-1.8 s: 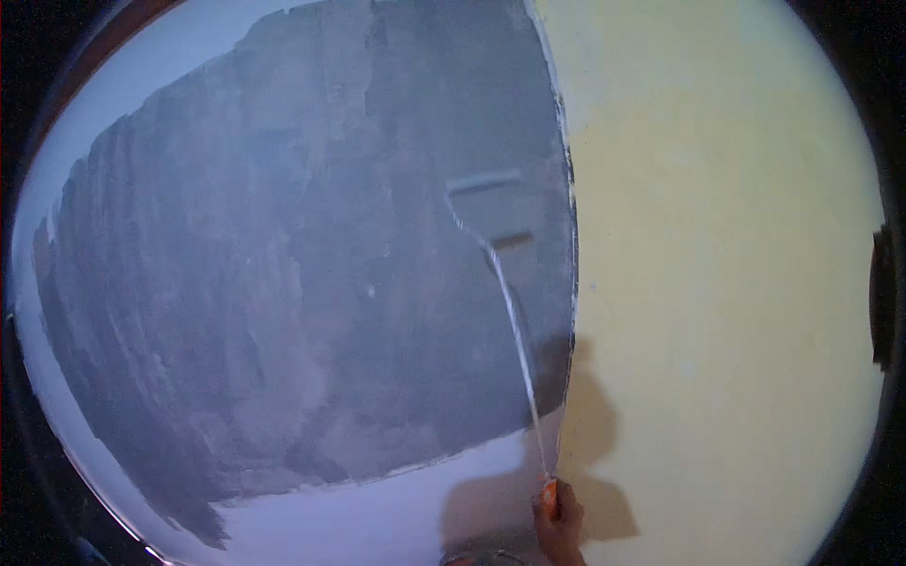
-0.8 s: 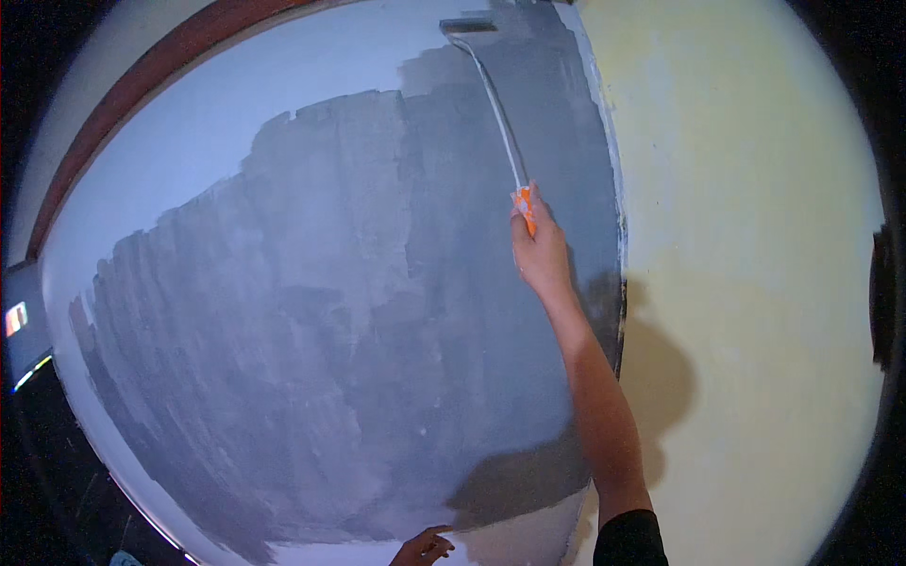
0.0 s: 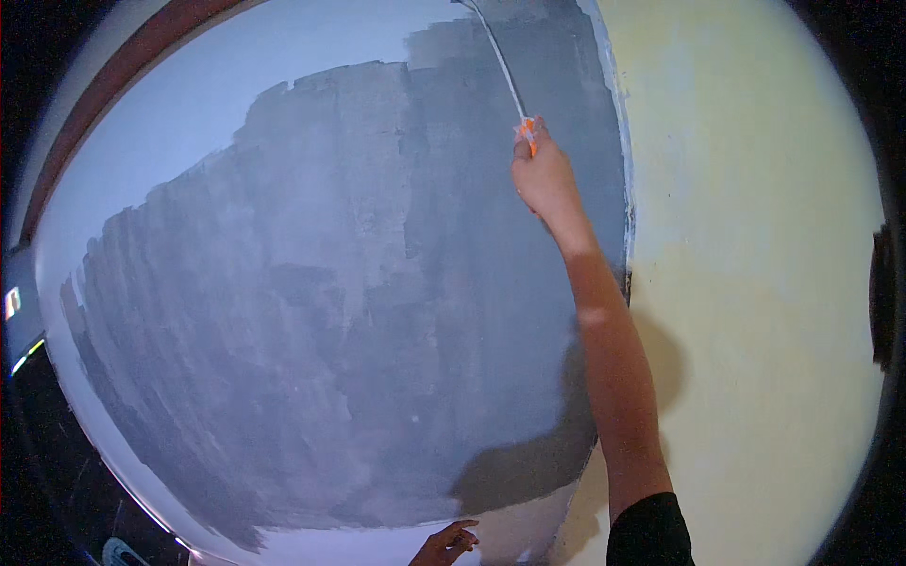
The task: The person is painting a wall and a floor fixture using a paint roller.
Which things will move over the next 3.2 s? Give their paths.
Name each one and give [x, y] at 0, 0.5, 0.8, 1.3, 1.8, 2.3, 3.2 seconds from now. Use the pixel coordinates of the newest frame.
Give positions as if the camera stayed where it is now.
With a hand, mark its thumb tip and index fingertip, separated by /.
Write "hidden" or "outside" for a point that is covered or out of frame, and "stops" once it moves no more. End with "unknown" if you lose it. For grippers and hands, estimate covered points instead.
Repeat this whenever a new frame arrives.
long paint roller with orange handle: [510, 79] [494, 49] [498, 45] [515, 73] [514, 84] [524, 76] [550, 64]
left hand: [475, 537]/[479, 522] [484, 535]/[486, 518] [489, 537]/[490, 517] [505, 540]/[507, 521] [524, 526]/[530, 509] [524, 511]/[529, 494] [534, 519]/[541, 504]
right hand: [524, 135]/[543, 118] [504, 96]/[522, 86] [505, 93]/[522, 81] [523, 125]/[541, 111] [530, 145]/[546, 127] [530, 133]/[550, 114] [562, 101]/[564, 100]

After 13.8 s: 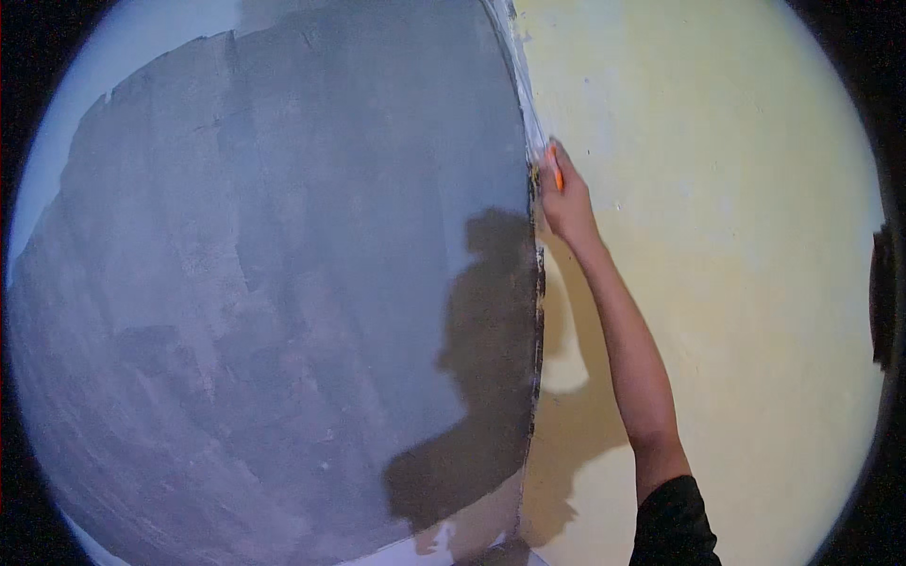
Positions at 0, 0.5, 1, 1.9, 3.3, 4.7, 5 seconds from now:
long paint roller with orange handle: [534, 113] [526, 180] [526, 215] [531, 148] [585, 84] [539, 41] [538, 80]
right hand: [546, 162]/[555, 147] [549, 272]/[560, 246] [536, 307]/[548, 280] [547, 240]/[557, 217] [591, 151]/[590, 137] [538, 84]/[537, 85] [542, 130]/[536, 128]

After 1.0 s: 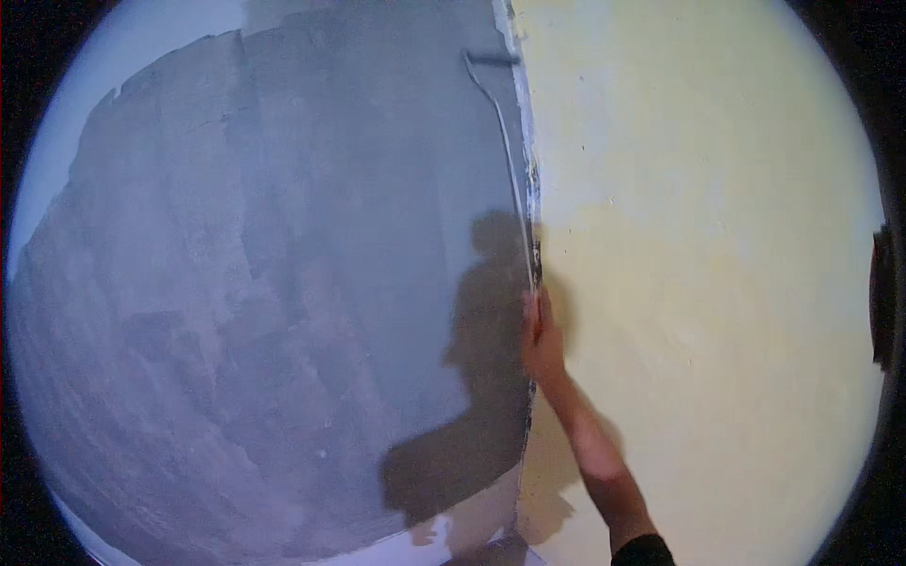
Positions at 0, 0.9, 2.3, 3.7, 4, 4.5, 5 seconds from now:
long paint roller with orange handle: [520, 212] [523, 147] [575, 84] [531, 43] [530, 81] [535, 122] [543, 173]
right hand: [530, 301]/[542, 276] [540, 236]/[550, 213] [581, 149]/[580, 136] [530, 84]/[530, 86] [534, 129]/[529, 128] [540, 185]/[532, 187] [545, 245]/[538, 241]

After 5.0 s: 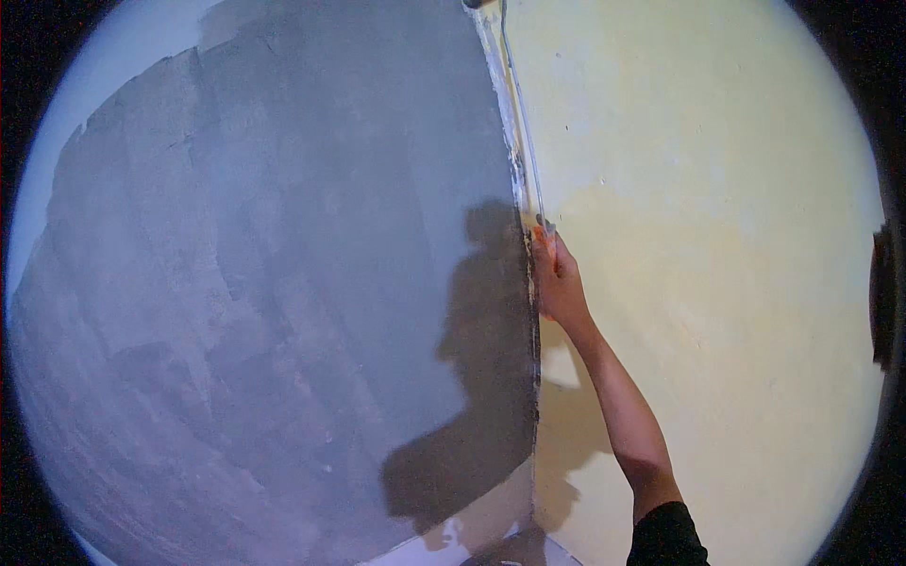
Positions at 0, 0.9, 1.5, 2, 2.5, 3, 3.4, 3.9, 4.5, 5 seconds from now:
long paint roller with orange handle: [532, 161] [524, 162] [523, 111] [476, 71] [304, 69] [284, 200] [287, 62] [279, 74] outside [169, 34]
right hand: [539, 240]/[532, 234] [534, 243]/[527, 232] [531, 170]/[524, 170] [491, 166]/[505, 138] [302, 162]/[328, 106] [325, 325]/[336, 251] [305, 163]/[306, 97] [309, 324]/[272, 232] [203, 131]/[237, 133] [237, 120]/[292, 153]

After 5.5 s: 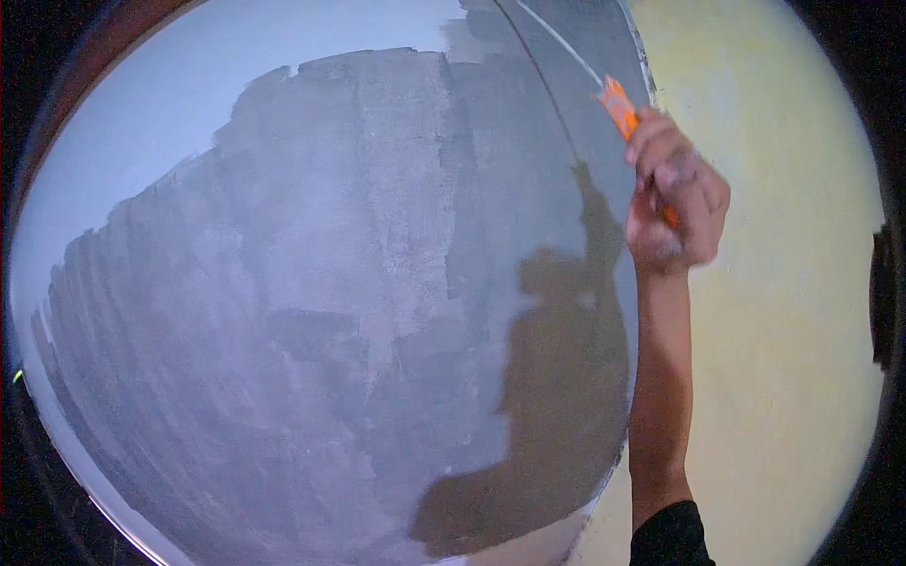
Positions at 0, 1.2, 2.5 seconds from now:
long paint roller with orange handle: [578, 57] [602, 250] [587, 147]
right hand: [663, 165]/[654, 184] [643, 445]/[637, 457] [666, 330]/[655, 332]

